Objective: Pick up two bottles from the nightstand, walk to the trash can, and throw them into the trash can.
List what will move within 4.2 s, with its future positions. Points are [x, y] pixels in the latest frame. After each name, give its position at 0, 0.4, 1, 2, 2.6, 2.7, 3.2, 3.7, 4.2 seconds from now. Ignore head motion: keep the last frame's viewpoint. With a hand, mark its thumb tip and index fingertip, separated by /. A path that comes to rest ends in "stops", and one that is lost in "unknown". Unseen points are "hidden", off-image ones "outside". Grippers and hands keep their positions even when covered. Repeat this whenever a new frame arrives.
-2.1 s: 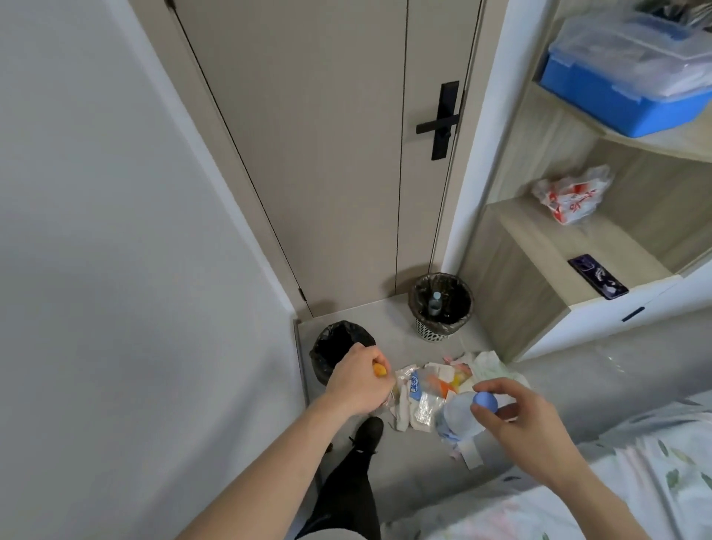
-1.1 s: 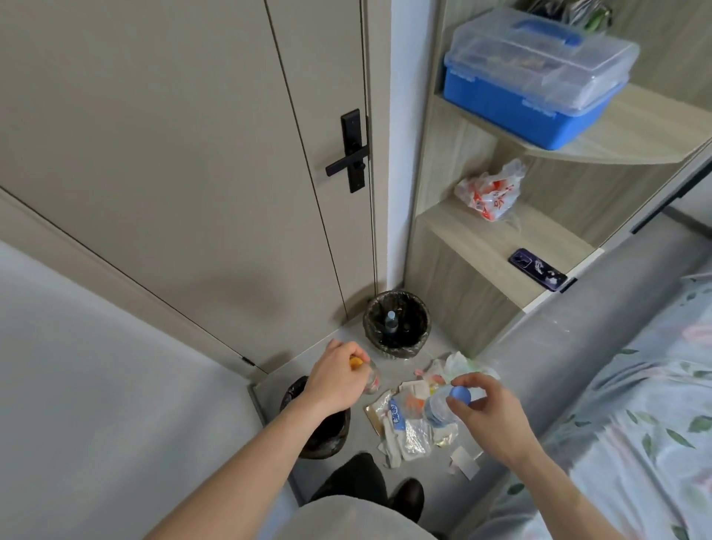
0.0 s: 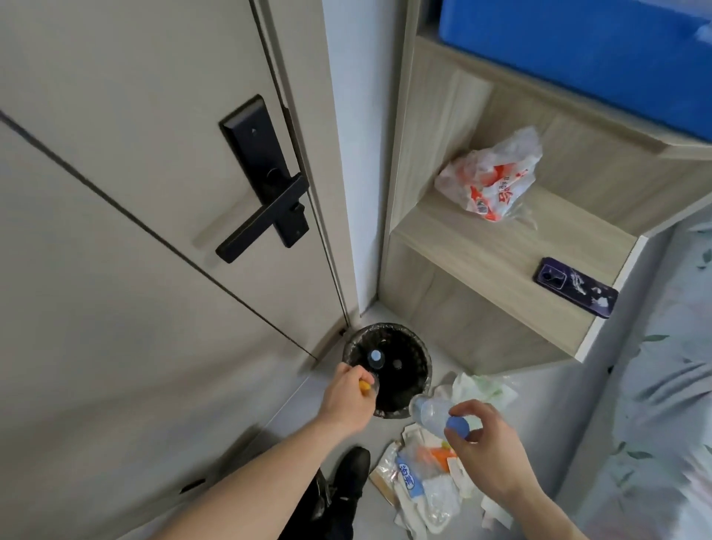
bottle with orange cap: [369, 386] [379, 370] [384, 370] [482, 494] hidden hidden hidden hidden hidden
clear bottle with light blue cap: [436, 416] [405, 382] [397, 381] [410, 403] [410, 403] [410, 403] hidden hidden hidden
left hand: [369, 388]/[372, 383] [378, 376]/[381, 372] [377, 376]/[383, 368] outside outside outside unknown
right hand: [446, 429]/[448, 418] [414, 391]/[411, 381] [398, 388]/[395, 377] outside unknown

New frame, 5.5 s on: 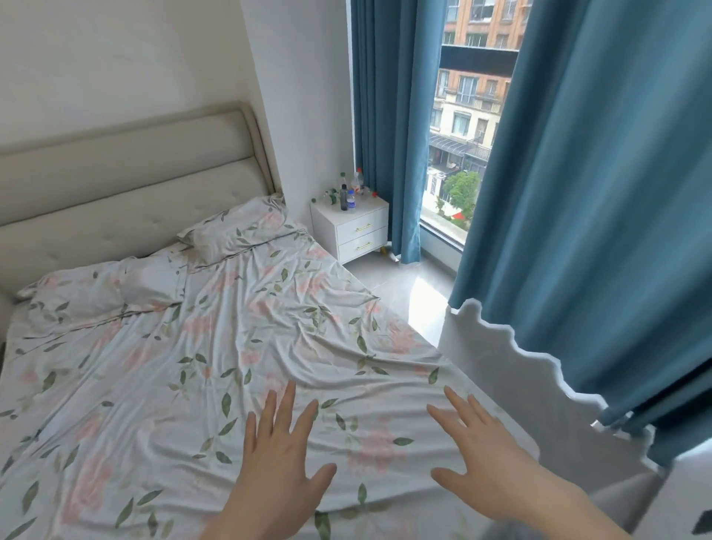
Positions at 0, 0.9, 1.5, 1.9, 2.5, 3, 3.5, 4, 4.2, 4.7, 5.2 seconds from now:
left hand: [341, 455]/[317, 389] [510, 306]/[470, 284] [536, 267]/[498, 254] [577, 222]/[551, 206] [543, 201]/[515, 192] [468, 163]/[448, 153] [423, 149]/[407, 142] [385, 147]/[371, 144] [365, 146]/[353, 143] [345, 150]/[336, 150] [337, 155]/[330, 157]
right hand: [430, 463]/[427, 399] [570, 308]/[554, 279] [579, 269]/[562, 246] [627, 232]/[606, 217] [573, 197]/[550, 186] [503, 160]/[489, 150] [447, 149]/[436, 143] [409, 145]/[398, 141] [394, 146]/[386, 143] [371, 157]/[367, 156] [359, 170]/[352, 173]

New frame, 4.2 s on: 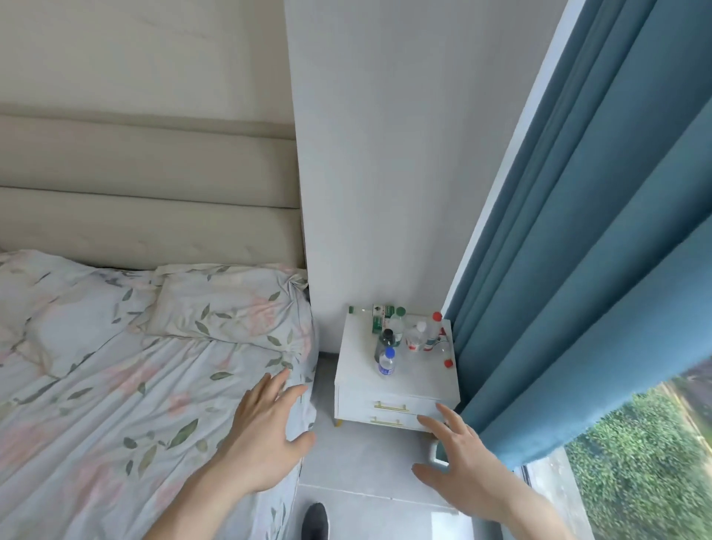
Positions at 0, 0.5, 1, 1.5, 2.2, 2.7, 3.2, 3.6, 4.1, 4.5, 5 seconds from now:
dark bottle with black cap: [384, 346] [384, 346] [384, 346] [384, 346] [385, 347] [381, 353] [378, 349] [392, 337] [466, 445] outside hidden
water bottle with blue cap and blue label: [386, 362] [386, 362] [386, 362] [386, 362] [400, 369] [417, 363] [418, 360] [423, 364] [479, 510] outside hidden
left hand: [312, 423]/[306, 377] [333, 341]/[332, 318] [357, 308]/[354, 297] [371, 311]/[373, 306] [382, 340]/[391, 333] [376, 342]/[384, 345] [380, 320]/[384, 319] [397, 310]/[398, 305] [468, 430]/[478, 432] outside unknown
right hand: [414, 462]/[417, 410] [397, 380]/[403, 357] [399, 347]/[393, 335] [399, 356]/[390, 352] [407, 359]/[401, 352] [420, 351]/[418, 346] [426, 350]/[422, 339] [428, 353]/[431, 341] [486, 515]/[504, 505] outside unknown

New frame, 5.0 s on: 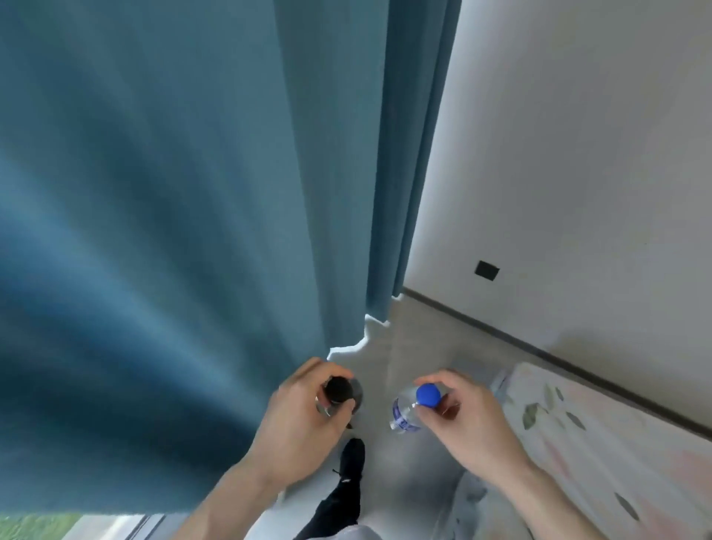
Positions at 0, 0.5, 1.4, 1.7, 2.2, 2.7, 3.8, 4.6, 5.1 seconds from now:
dark bottle with black cap: [343, 395] [422, 270] [579, 186] [624, 175] outside outside outside outside outside
water bottle with blue cap and blue label: [412, 410] [468, 304] [604, 239] [636, 238] outside outside outside outside outside
left hand: [347, 407]/[354, 391] [428, 272]/[434, 261] [584, 181]/[596, 171] [630, 170]/[642, 163] outside outside outside outside outside
right hand: [420, 410]/[416, 391] [479, 289]/[480, 272] [628, 213]/[635, 199] [664, 207]/[675, 196] outside outside outside outside unknown

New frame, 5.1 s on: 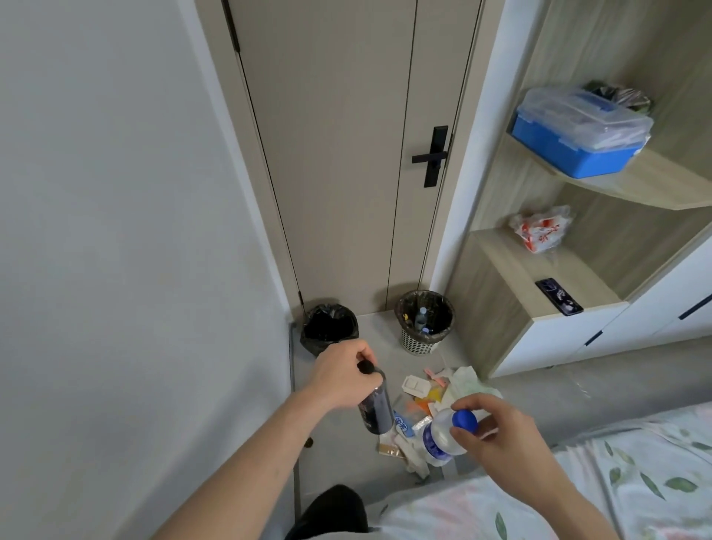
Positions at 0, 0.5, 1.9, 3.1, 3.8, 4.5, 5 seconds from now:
dark bottle with black cap: [374, 400] [370, 310] [419, 276] [431, 275] hidden hidden hidden
water bottle with blue cap and blue label: [445, 435] [428, 355] [442, 307] [428, 324] [428, 324] hidden hidden
left hand: [377, 373]/[377, 364] [376, 300]/[376, 294] [419, 278]/[421, 276] [414, 283]/[421, 283] [443, 304]/[468, 310] [497, 407]/[557, 433] outside
right hand: [454, 433]/[454, 416] [428, 330]/[432, 319] [442, 287]/[445, 280] [439, 289]/[446, 288] [454, 345]/[483, 357] [448, 466]/[502, 532] outside

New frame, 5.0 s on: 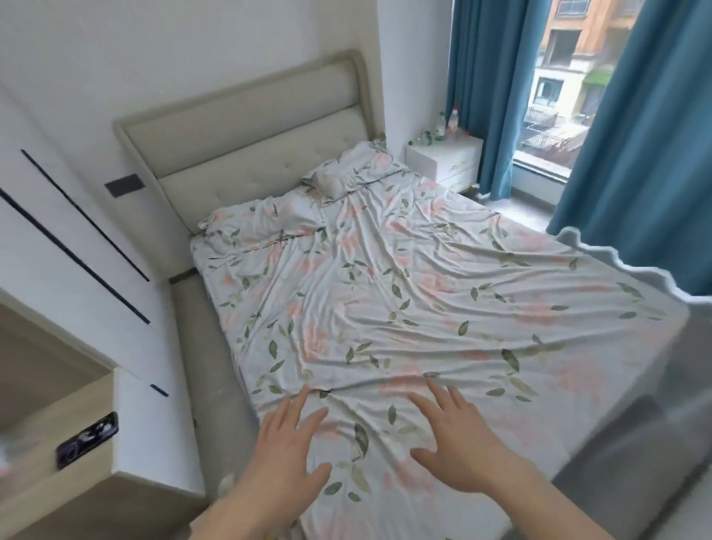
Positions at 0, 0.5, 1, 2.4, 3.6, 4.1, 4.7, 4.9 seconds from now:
left hand: [330, 453]/[328, 398] [423, 361]/[408, 313] [501, 314]/[487, 277] outside outside outside/[711, 69] [611, 67]/[595, 61] [590, 65]/[575, 59]
right hand: [409, 442]/[409, 385] [490, 375]/[480, 325] [569, 327]/[554, 286] outside outside outside [652, 57]/[635, 49] [623, 57]/[608, 50]

